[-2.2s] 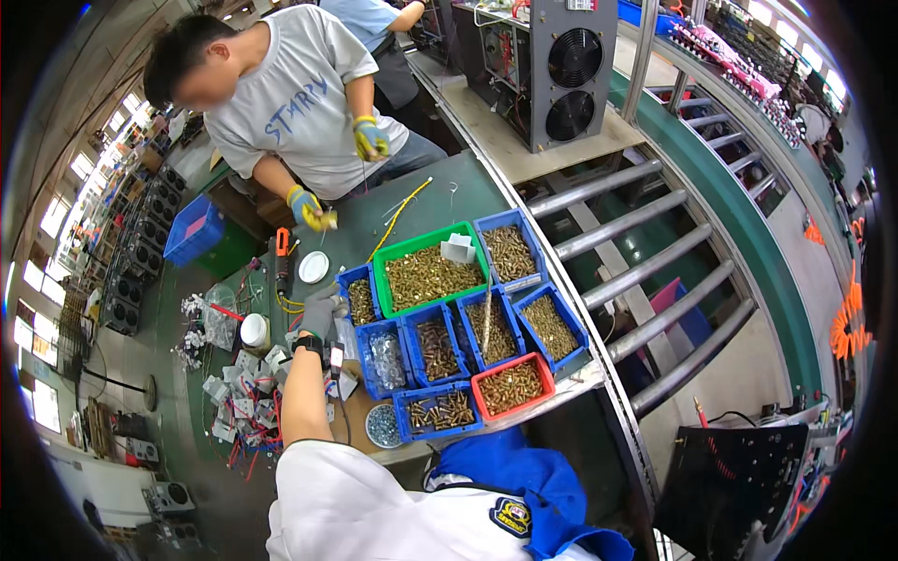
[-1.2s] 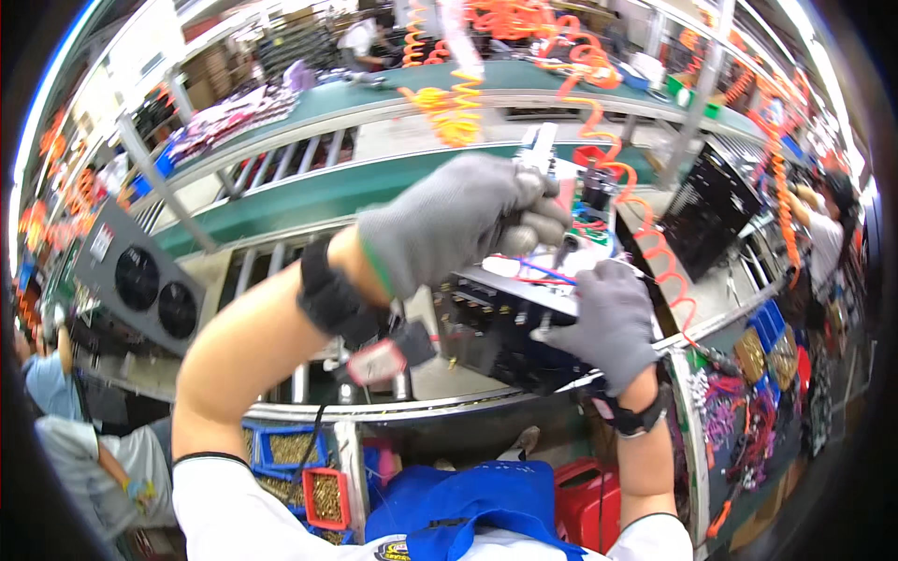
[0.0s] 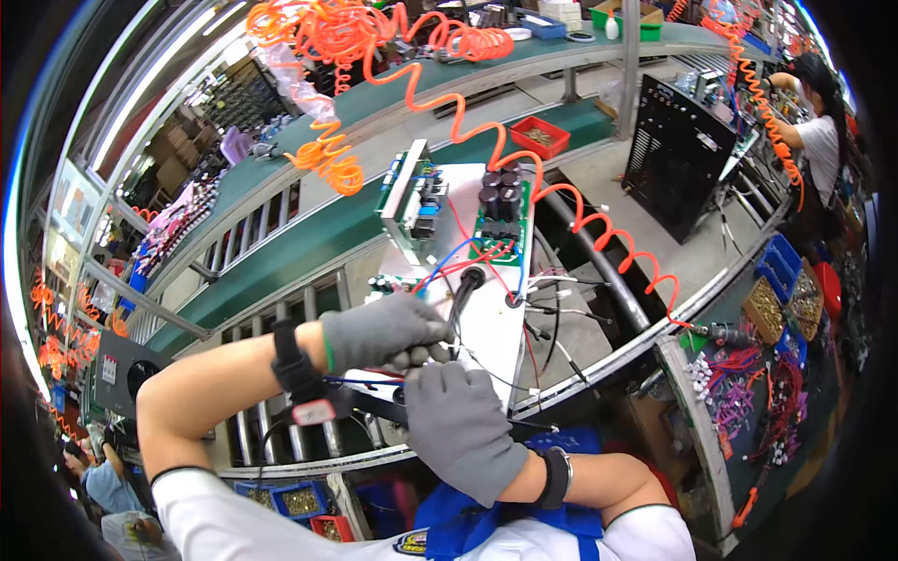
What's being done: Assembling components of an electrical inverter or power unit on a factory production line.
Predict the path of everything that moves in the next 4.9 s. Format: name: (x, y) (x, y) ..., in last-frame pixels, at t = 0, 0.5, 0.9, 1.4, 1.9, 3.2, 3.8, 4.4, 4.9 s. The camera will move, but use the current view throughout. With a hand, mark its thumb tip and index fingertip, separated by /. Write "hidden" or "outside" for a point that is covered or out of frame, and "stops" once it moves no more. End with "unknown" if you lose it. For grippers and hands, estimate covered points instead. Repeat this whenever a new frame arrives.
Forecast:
gray circuit breaker with red and blue wires: hidden (418, 394) (446, 401) (437, 405) (458, 385) (445, 384) (447, 384) (460, 391) (442, 378)
pneumatic screwdriver with orange coiled hose: (727, 334) (727, 334) (716, 341) (722, 341) (734, 397) (535, 460) (536, 456) (548, 462) (572, 547)
left hand: (450, 322)/(456, 340) (460, 350)/(460, 362) (444, 360)/(444, 370) (454, 358)/(450, 371) (476, 348)/(469, 361) (476, 333)/(468, 356) (477, 345)/(471, 358) (493, 341)/(475, 363) (471, 393)/(479, 373)
right hand: (414, 412)/(420, 379) (466, 422)/(475, 377) (724, 329)/(729, 346) (737, 328)/(731, 332) (795, 358)/(769, 350) (511, 509)/(522, 442) (505, 510)/(525, 438) (511, 513)/(542, 431) outside/(567, 526)

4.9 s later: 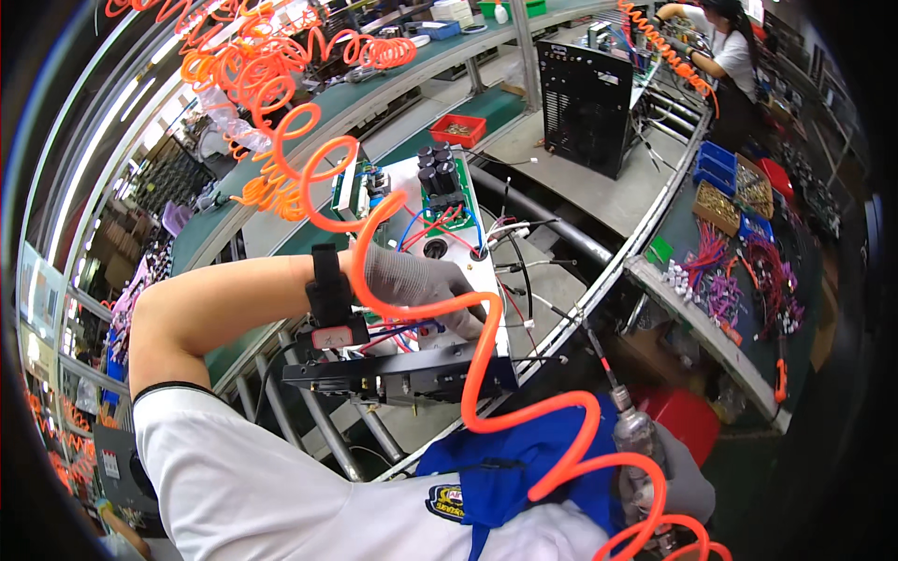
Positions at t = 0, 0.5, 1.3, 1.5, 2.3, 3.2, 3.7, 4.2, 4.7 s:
gray circuit breaker with red and blue wires: (438, 335) (456, 308) (454, 309) (457, 313) (449, 307) hidden hidden hidden hidden
inverter chassis with black panel and circuit boards: (418, 273) (425, 292) (440, 330) (438, 337) (417, 366) (417, 366) (417, 366) (424, 335) (431, 336)
pneumatic screwdriver with orange coiled hose: (638, 449) (544, 511) (500, 499) (501, 498) (513, 514) (505, 493) (498, 502) (467, 520) (453, 509)
left hand: (470, 335)/(471, 324) (436, 327)/(467, 312) (447, 355)/(475, 328) (446, 355)/(475, 329) (436, 292)/(464, 290) (484, 290)/(489, 311) (482, 315)/(465, 326) (426, 337)/(499, 325) (437, 340)/(479, 329)
right hand: (630, 502)/(621, 435) (509, 559)/(542, 488) (453, 530)/(507, 477) (454, 529)/(504, 481) (467, 543)/(519, 482) (450, 542)/(513, 451) (446, 547)/(514, 463) (424, 560)/(484, 493) (406, 545)/(471, 485)

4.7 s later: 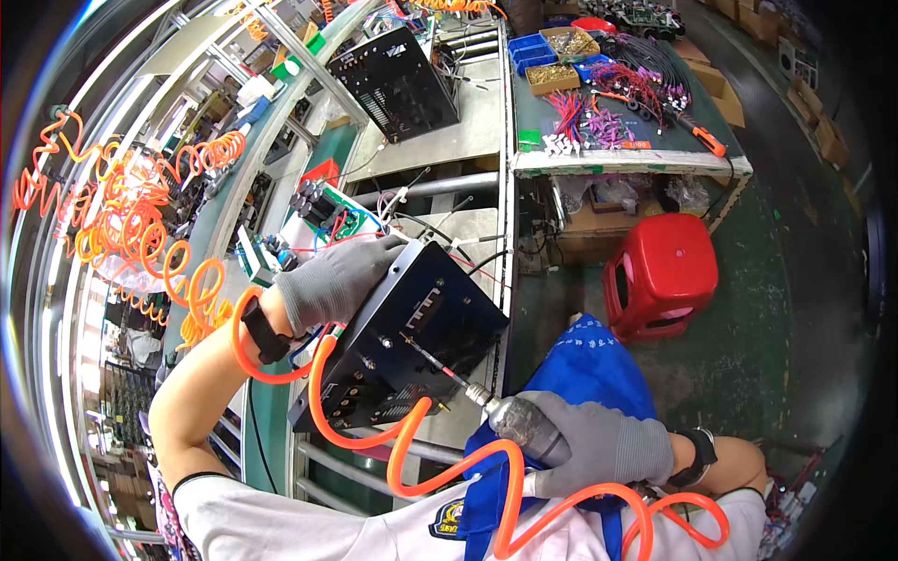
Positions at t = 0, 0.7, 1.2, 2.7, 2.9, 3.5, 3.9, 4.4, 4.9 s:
pneumatic screwdriver with orange coiled hose: (528, 428) (512, 428) (510, 428) (515, 423) (522, 422) (552, 391) (540, 388) (533, 394) (535, 395)
right hand: (516, 492)/(526, 401) (494, 480)/(511, 405) (490, 482)/(508, 409) (502, 481)/(511, 401) (513, 480)/(518, 402) (536, 454)/(543, 370) (536, 447)/(549, 364) (516, 457)/(546, 369) (515, 456)/(548, 369)

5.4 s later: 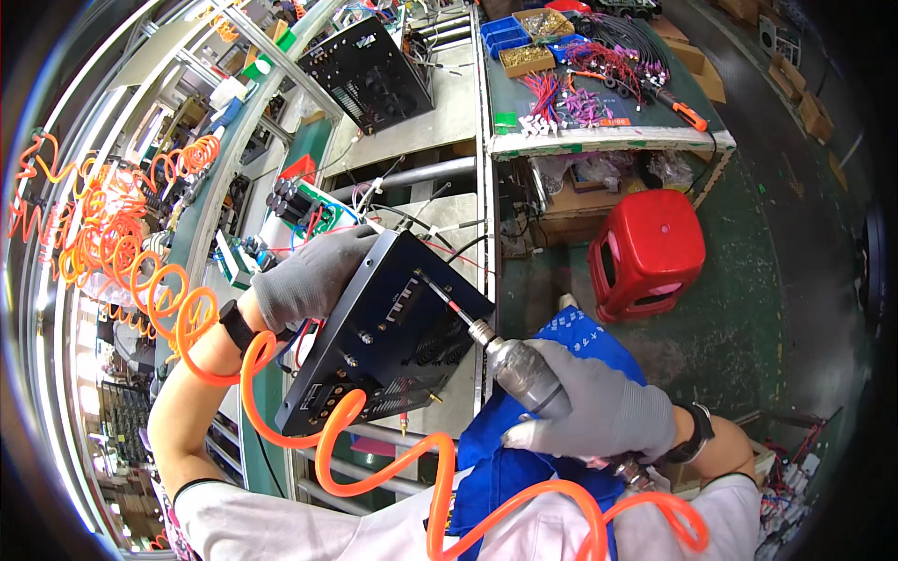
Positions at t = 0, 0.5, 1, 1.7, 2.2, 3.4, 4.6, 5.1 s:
gray circuit breaker with red and blue wires: hidden hidden hidden (365, 299) (393, 300) (352, 429) (333, 464) (346, 432)
inverter chassis with black panel and circuit boards: (361, 292) (362, 289) (358, 290) (332, 253) (303, 243) (308, 314) (326, 337) (317, 320)
pneumatic screwdriver with orange coiled hose: (529, 380) (542, 373) (560, 371) (582, 111) (579, 110) hidden hidden hidden
left hand: (377, 299)/(397, 258) (371, 299)/(393, 257) (367, 302)/(393, 252) (294, 331)/(281, 311) (425, 258)/(303, 380) (374, 415)/(330, 442) (400, 431)/(384, 437) (383, 405)/(370, 415)
right hand: (513, 437)/(526, 372) (537, 403)/(523, 383) (570, 404)/(539, 375) (571, 85)/(567, 101) (570, 96)/(578, 102) (393, 140)/(389, 143) (548, 220)/(546, 222) (549, 223)/(544, 218)

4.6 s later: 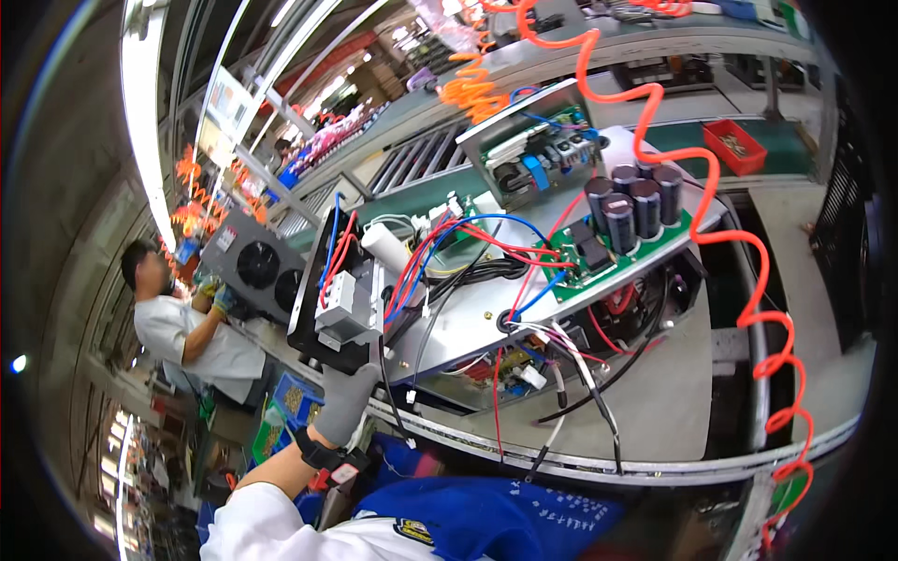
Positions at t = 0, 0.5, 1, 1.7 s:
gray circuit breaker with red and blue wires: (345, 309) (380, 317) (383, 338) (409, 260)
inverter chassis with black panel and circuit boards: (498, 273) (496, 267) (517, 271) (531, 269)
left hand: (377, 370)/(377, 353) (395, 358)/(386, 344) (397, 370)/(392, 353) (392, 334)/(387, 325)
right hand: (629, 547)/(637, 539) (628, 546)/(646, 536) (699, 382)/(713, 370) (712, 291)/(708, 272)

